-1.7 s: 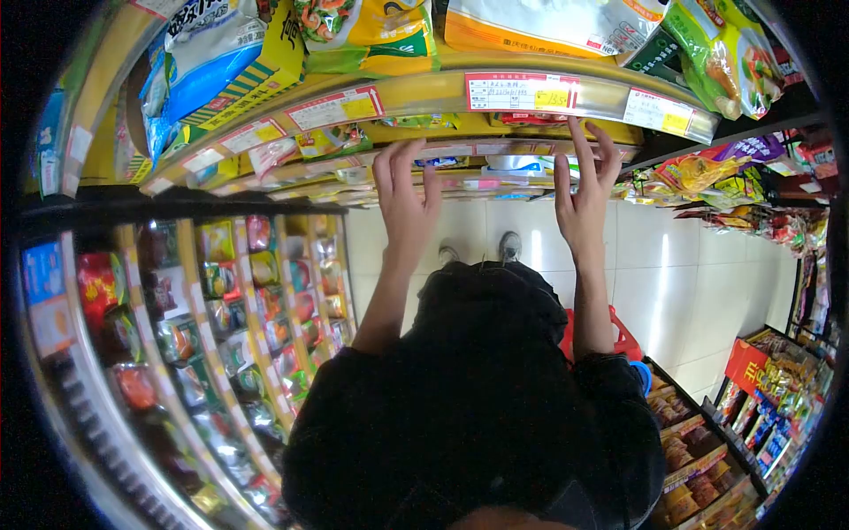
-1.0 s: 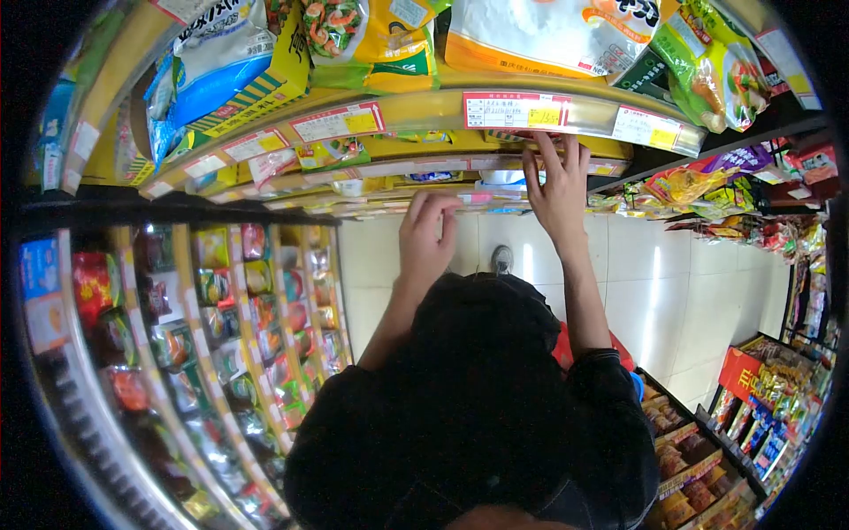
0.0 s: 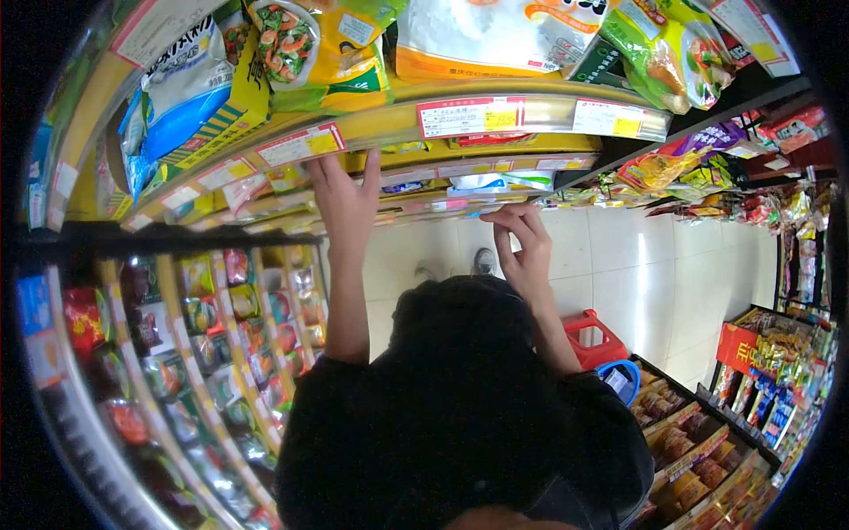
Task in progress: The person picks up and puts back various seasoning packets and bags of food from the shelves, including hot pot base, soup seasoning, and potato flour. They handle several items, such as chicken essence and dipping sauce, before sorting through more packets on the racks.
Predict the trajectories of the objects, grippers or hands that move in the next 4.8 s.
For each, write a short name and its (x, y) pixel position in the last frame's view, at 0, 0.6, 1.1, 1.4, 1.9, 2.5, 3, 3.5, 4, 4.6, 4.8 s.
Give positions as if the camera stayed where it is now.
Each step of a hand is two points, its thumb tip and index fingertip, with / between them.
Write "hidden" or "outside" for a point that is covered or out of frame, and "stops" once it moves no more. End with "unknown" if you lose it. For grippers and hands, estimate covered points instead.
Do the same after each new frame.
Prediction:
small green and yellow seasoning packet with blue lettering: (405, 147) (396, 152) (389, 153) (398, 152) (399, 153) (389, 157) stops
left hand: (376, 155)/(335, 136) (377, 151)/(350, 131) (379, 157)/(353, 140) (383, 158)/(358, 139) (358, 158)/(355, 152) (348, 160)/(344, 152) (352, 182)/(342, 172) (405, 347)/(398, 311) outside unknown
right hand: (501, 226)/(488, 217) (496, 239)/(483, 231) (488, 240)/(473, 232) (485, 242)/(470, 233) (453, 194)/(441, 163) (433, 173)/(428, 144) (453, 210)/(440, 185) (683, 448)/(719, 346) (740, 446)/(731, 455) unknown

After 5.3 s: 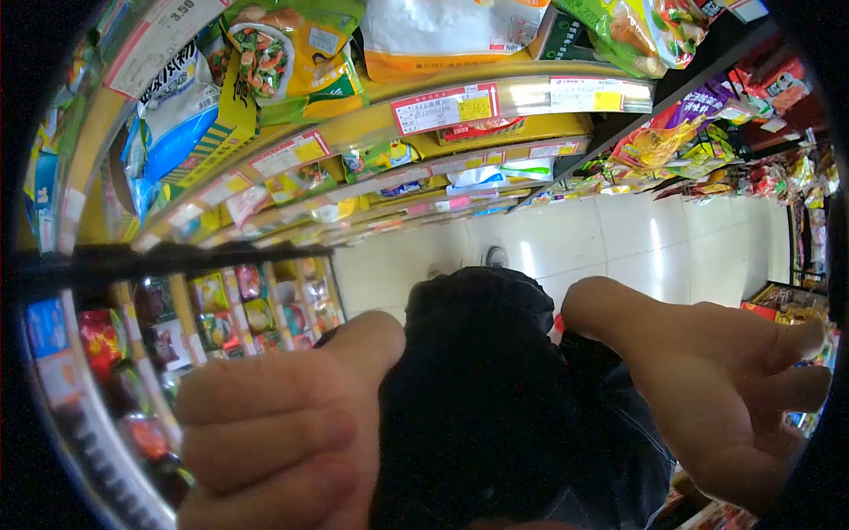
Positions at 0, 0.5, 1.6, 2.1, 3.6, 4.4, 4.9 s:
pink and white MSG bag: (248, 203) (248, 203) (248, 203) (248, 203) (415, 250) (414, 259) (430, 314)

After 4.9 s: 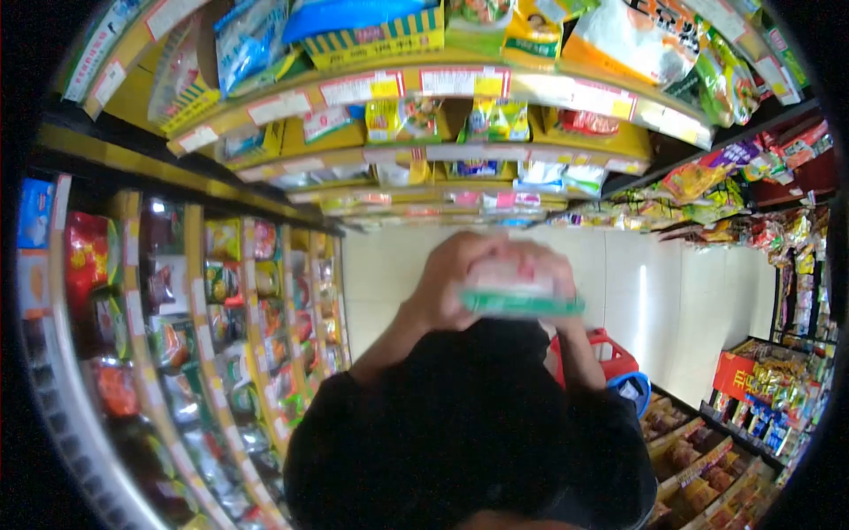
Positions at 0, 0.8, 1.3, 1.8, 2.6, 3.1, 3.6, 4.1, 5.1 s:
pink and white MSG bag: (519, 282) (531, 191) (530, 197) (539, 208) (535, 191) (532, 191) (489, 220) (458, 245) (465, 258)
left hand: (499, 292)/(502, 246) (520, 228)/(489, 170) (519, 206)/(505, 165) (523, 231)/(503, 178) (523, 205)/(505, 167) (527, 191)/(515, 156) (482, 178)/(500, 181) (450, 212)/(468, 210) (457, 227)/(470, 230)
right hand: (510, 294)/(505, 266) (526, 220)/(535, 184) (537, 207)/(551, 167) (537, 224)/(542, 204) (538, 203)/(540, 187) (554, 193)/(545, 181) (586, 204)/(570, 191) (718, 119)/(746, 99) (745, 122)/(757, 110)

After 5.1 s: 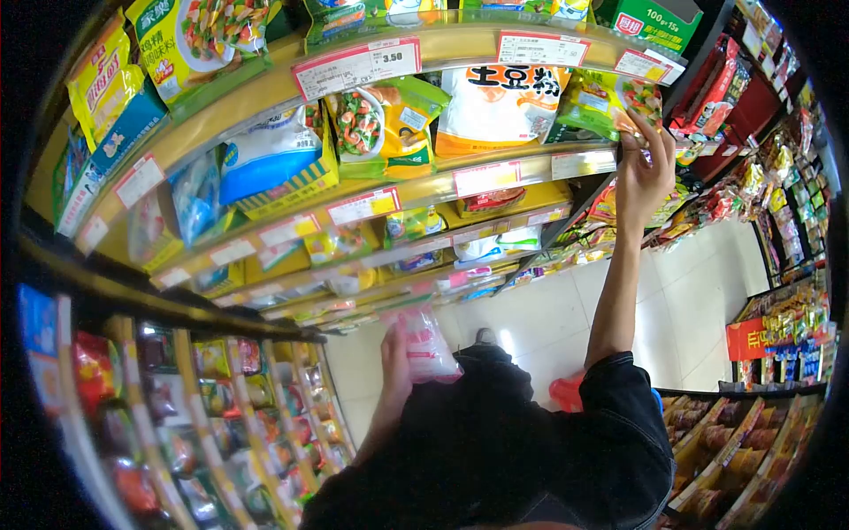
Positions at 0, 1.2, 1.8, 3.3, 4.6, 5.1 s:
pink and white MSG bag: (424, 343) (432, 334) (461, 280) (510, 334) (575, 92) (592, 99)
green and yellow chicken essence bag: (610, 105) (633, 194) (534, 270) (456, 363) (291, 258) (289, 256)
left hand: (399, 323)/(414, 322) (411, 314)/(422, 308) (464, 273)/(433, 240) (447, 373)/(441, 353) (265, 247)/(247, 235) (274, 260)/(258, 244)
right hand: (627, 131)/(634, 113) (646, 237)/(658, 222) (562, 301)/(569, 283) (513, 343)/(521, 315) (584, 64)/(589, 55) (608, 102)/(627, 75)

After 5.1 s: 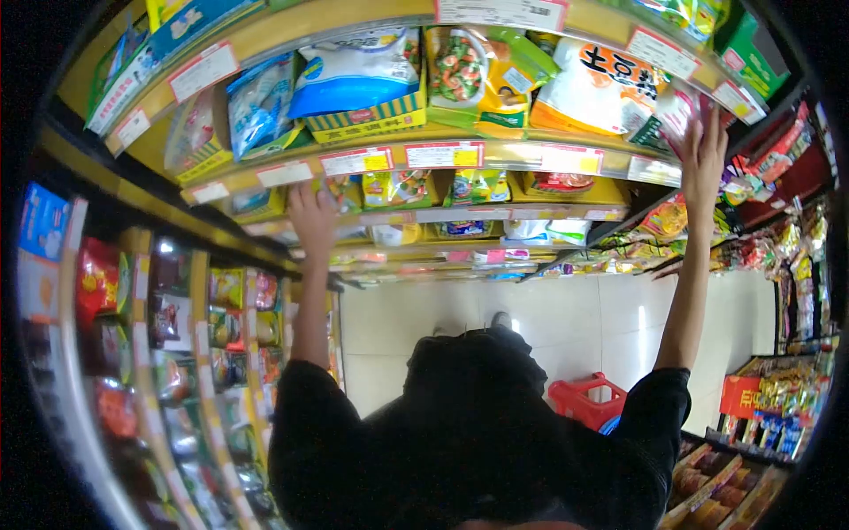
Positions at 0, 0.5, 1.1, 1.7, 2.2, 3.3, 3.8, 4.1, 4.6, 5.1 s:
left hand: (322, 194)/(309, 174) (348, 239)/(332, 222) (447, 313)/(449, 306) (513, 316)/(517, 343) (617, 373)/(608, 380) (634, 347)/(646, 350) (610, 355)/(613, 346) (571, 341)/(581, 336) (530, 353)/(540, 344) (568, 359)/(571, 348)
right hand: (694, 122)/(714, 102) (683, 96)/(682, 76) (695, 147)/(708, 123) (508, 349)/(518, 342) (557, 382)/(557, 357) (628, 385)/(622, 377) (575, 371)/(559, 353) (551, 365)/(536, 349) (516, 367)/(503, 359) (535, 355)/(523, 341)

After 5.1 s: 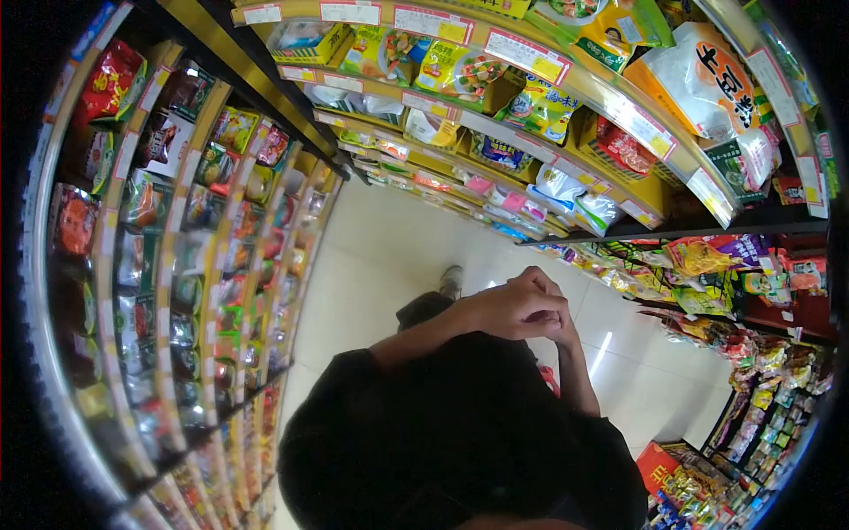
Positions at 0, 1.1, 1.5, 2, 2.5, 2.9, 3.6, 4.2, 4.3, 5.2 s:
left hand: (553, 329)/(561, 319) (553, 324)/(560, 320) (585, 268)/(589, 260) (661, 375)/(668, 373) (729, 264)/(748, 248) (739, 206)/(774, 190) (549, 172)/(559, 140) (526, 175)/(537, 142) (522, 175)/(533, 144) (457, 121)/(448, 77)
right hand: (520, 308)/(514, 289) (533, 307)/(523, 294) (571, 293)/(555, 295) (636, 361)/(635, 353) (659, 370)/(656, 373) (655, 356)/(651, 358) (617, 332)/(611, 334) (566, 316)/(561, 317) (566, 313)/(561, 314) (554, 311)/(549, 312)

